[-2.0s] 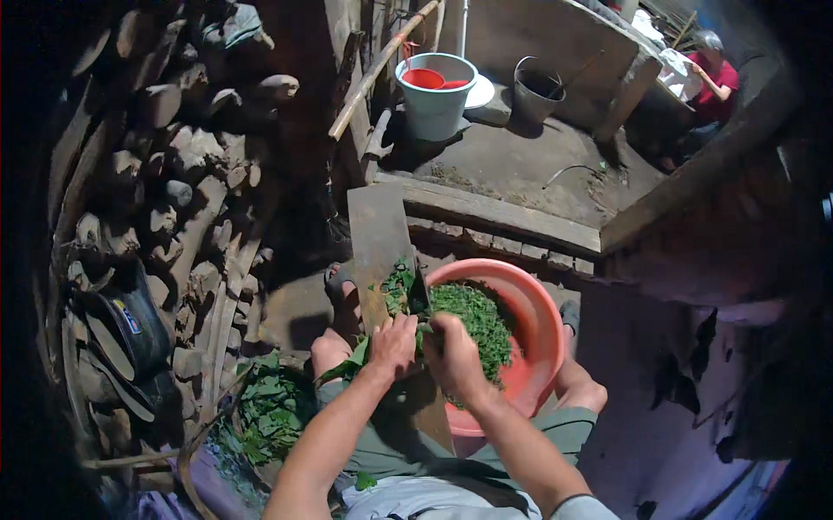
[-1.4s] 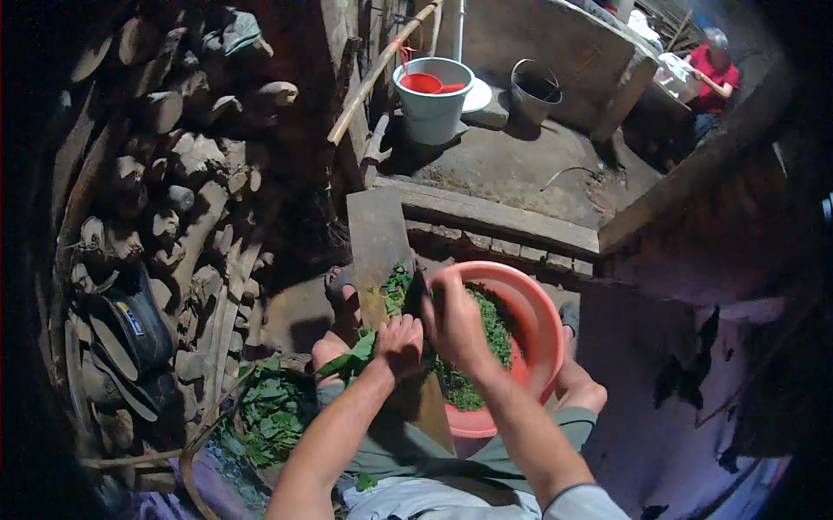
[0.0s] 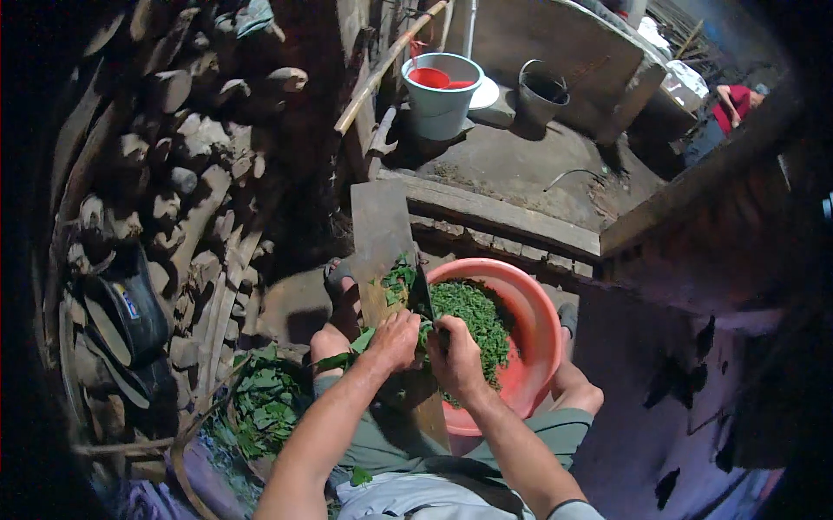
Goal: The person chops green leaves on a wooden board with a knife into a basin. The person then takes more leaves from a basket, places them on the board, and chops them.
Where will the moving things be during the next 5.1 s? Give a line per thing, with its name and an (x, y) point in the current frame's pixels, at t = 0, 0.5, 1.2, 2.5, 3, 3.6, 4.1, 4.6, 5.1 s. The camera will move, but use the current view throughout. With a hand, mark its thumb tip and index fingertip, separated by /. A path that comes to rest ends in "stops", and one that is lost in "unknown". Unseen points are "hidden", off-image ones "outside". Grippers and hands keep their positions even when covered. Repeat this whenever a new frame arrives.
dark chopping knife with handle: (423, 298) (439, 282) (436, 286) (431, 318) (431, 318) (425, 302) (436, 282) (435, 275) (423, 290)
bunch of green leaves: (388, 342) (406, 344) (403, 342) (373, 360) (376, 371) (387, 386) (398, 340) (404, 346) (382, 351)
left hand: (412, 349)/(411, 326) (425, 357)/(425, 324) (419, 356)/(420, 323) (401, 391)/(401, 358) (412, 389)/(412, 338) (425, 401)/(414, 361) (406, 343)/(404, 311) (413, 365)/(408, 335) (418, 363)/(412, 328)
right hand: (431, 335)/(438, 320) (427, 231)/(437, 215) (421, 235)/(432, 218) (397, 376)/(399, 345) (418, 403)/(412, 383) (433, 342)/(441, 314) (416, 222)/(431, 207) (417, 222)/(431, 200) (422, 281)/(433, 257)

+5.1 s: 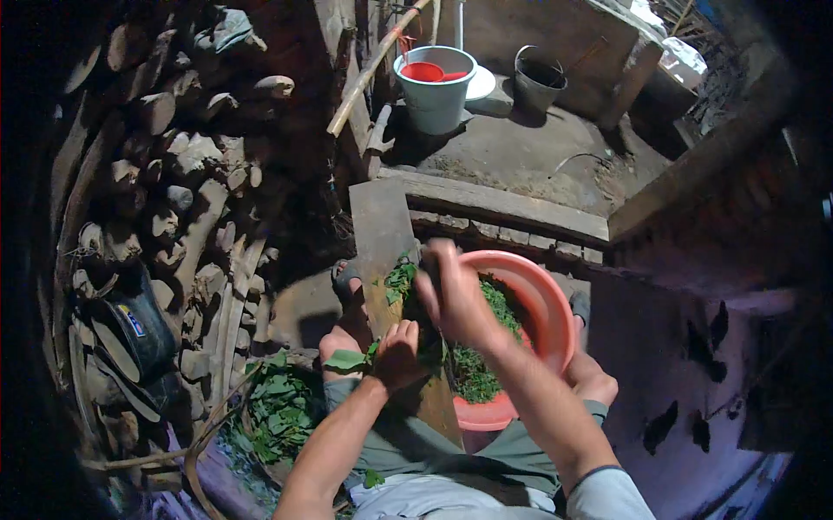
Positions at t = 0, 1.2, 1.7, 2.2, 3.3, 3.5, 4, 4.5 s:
dark chopping knife with handle: (427, 289) (422, 289) (429, 296) (448, 277) (437, 288) (441, 272) (441, 285) (433, 290)
bunch of green leaves: (391, 351) (389, 345) (400, 344) (419, 343) (405, 350) (412, 345) stops
left hand: (428, 361)/(419, 327) (422, 354)/(416, 325) (417, 354)/(418, 331) (436, 347)/(433, 319) (430, 356)/(427, 331) (438, 343)/(440, 313) (428, 352)/(429, 327) (438, 341)/(434, 325)
right hand: (423, 280)/(434, 255) (431, 311)/(439, 288) (432, 324)/(442, 298) (428, 222)/(439, 204) (428, 269)/(438, 249) (418, 212)/(431, 197) (428, 265)/(437, 244) (437, 320)/(449, 299)

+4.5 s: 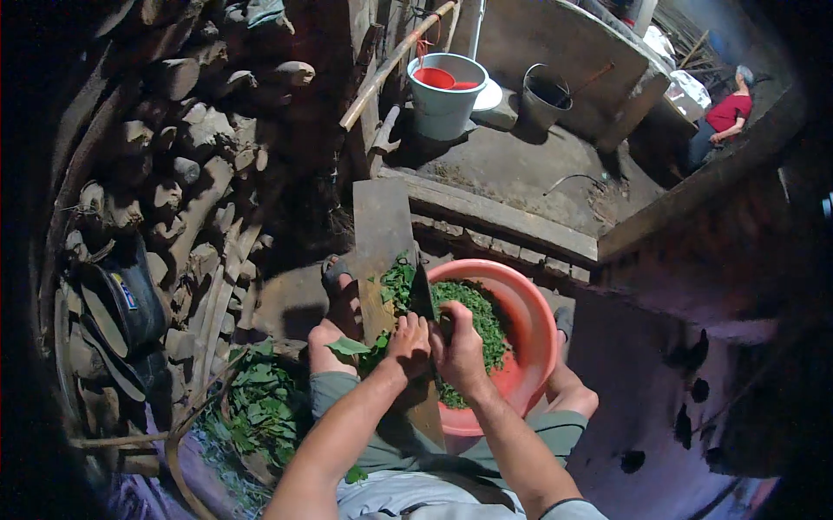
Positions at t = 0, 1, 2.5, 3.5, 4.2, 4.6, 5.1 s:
dark chopping knife with handle: (424, 294) (416, 323) (417, 301) (429, 293) (413, 294) (434, 283) (416, 289)
bunch of green leaves: (396, 344) (375, 368) (401, 374) (395, 341) (386, 341) (404, 343) (392, 350)
left hand: (424, 344)/(420, 329) (408, 361)/(400, 333) (411, 378)/(406, 356) (401, 337)/(401, 325) (403, 336)/(404, 325) (412, 344)/(412, 327) (403, 342)/(403, 323)
right hand: (429, 323)/(443, 303) (400, 382)/(409, 349) (421, 305)/(434, 282) (417, 257)/(431, 237) (420, 299)/(434, 278) (425, 222)/(439, 205) (413, 276)/(427, 255)

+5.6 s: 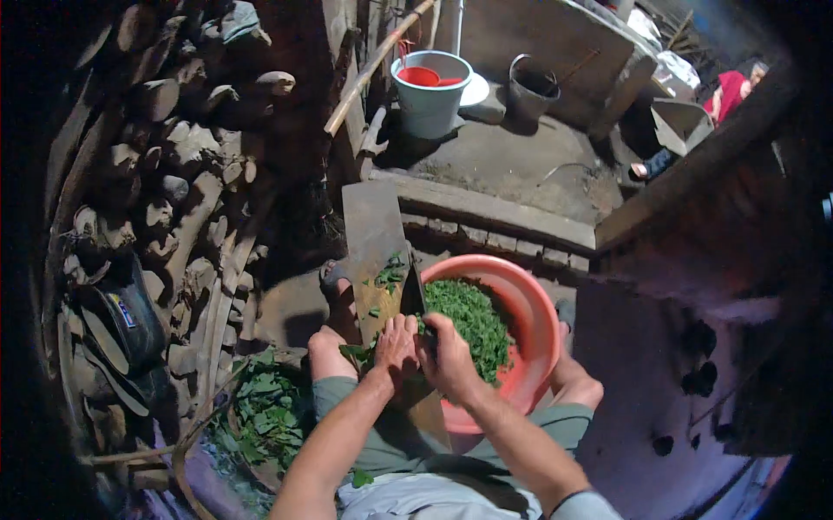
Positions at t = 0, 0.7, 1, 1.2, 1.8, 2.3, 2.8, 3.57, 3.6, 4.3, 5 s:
dark chopping knife with handle: (415, 296) (407, 291) (425, 282) (416, 292) (413, 288) (418, 307) (418, 307) (421, 300) (431, 292) (425, 295) (430, 284)
bunch of green leaves: (391, 346) (384, 348) (398, 347) (394, 344) (394, 350) (396, 339) (397, 340) (401, 354) (407, 352) (407, 353) (415, 348)
left hand: (412, 340)/(407, 326) (413, 342)/(409, 328) (416, 341)/(416, 323) (411, 334)/(407, 328) (419, 340)/(413, 319) (412, 344)/(407, 321) (417, 362)/(400, 325) (414, 358)/(408, 336) (417, 357)/(411, 336) (417, 351)/(414, 330) (425, 350)/(423, 325)
right hand: (419, 334)/(430, 311) (415, 319)/(425, 293) (408, 229)/(423, 211) (416, 316)/(427, 292) (416, 271)/(427, 249) (425, 310)/(416, 298) (417, 340)/(401, 326) (409, 249)/(419, 239) (408, 234)/(419, 227) (407, 232)/(416, 224) (414, 221)/(424, 217)

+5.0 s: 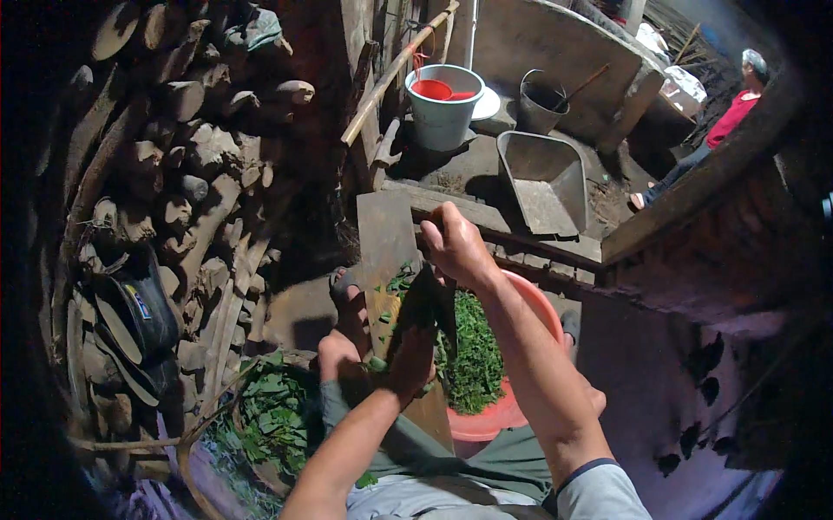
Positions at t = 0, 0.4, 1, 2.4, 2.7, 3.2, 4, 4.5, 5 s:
dark chopping knife with handle: (441, 291) (418, 302) (434, 302) (416, 309) (440, 296) (410, 304) (450, 300) (413, 303) (429, 302)
left hand: (432, 356)/(431, 332) (424, 344)/(422, 338) (428, 344)/(424, 332) (424, 359)/(418, 348) (436, 357)/(431, 330) (422, 348)/(417, 345) (429, 354)/(425, 336) (425, 341)/(418, 336) (434, 341)/(426, 326)
right hand: (428, 230)/(438, 226) (427, 321)/(435, 311) (433, 327)/(441, 315) (446, 335)/(449, 319) (436, 228)/(448, 219) (425, 315)/(437, 298) (430, 248)/(443, 235) (429, 320)/(442, 302) (437, 289)/(449, 274)

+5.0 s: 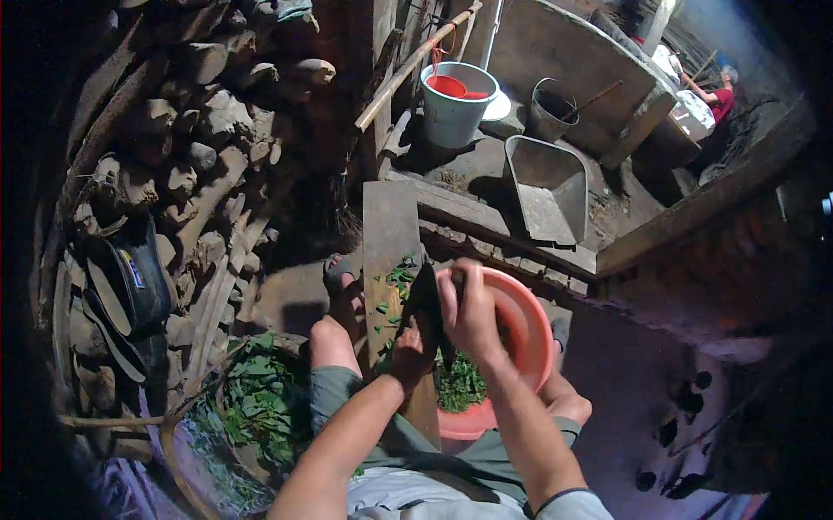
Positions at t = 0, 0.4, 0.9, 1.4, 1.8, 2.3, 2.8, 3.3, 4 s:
dark chopping knife with handle: (436, 296) (425, 302) (431, 300) (428, 307) (428, 307) (420, 285) (421, 294) stops
bunch of green leaves: (415, 337) (411, 339) (418, 318) (411, 317) (411, 322) (392, 327) (409, 333) stops
left hand: (429, 337)/(422, 321) (425, 357)/(417, 322) (423, 331)/(424, 305) (412, 349)/(408, 306) (409, 356)/(405, 354) (412, 339)/(408, 336) (418, 341)/(412, 334) stops
right hand: (444, 284)/(458, 270) (426, 338)/(440, 319) (434, 339)/(446, 320) (428, 339)/(423, 324) (446, 323)/(442, 308) (425, 215)/(435, 213) (436, 290)/(441, 284) (437, 322)/(441, 316) (443, 301)/(447, 296)

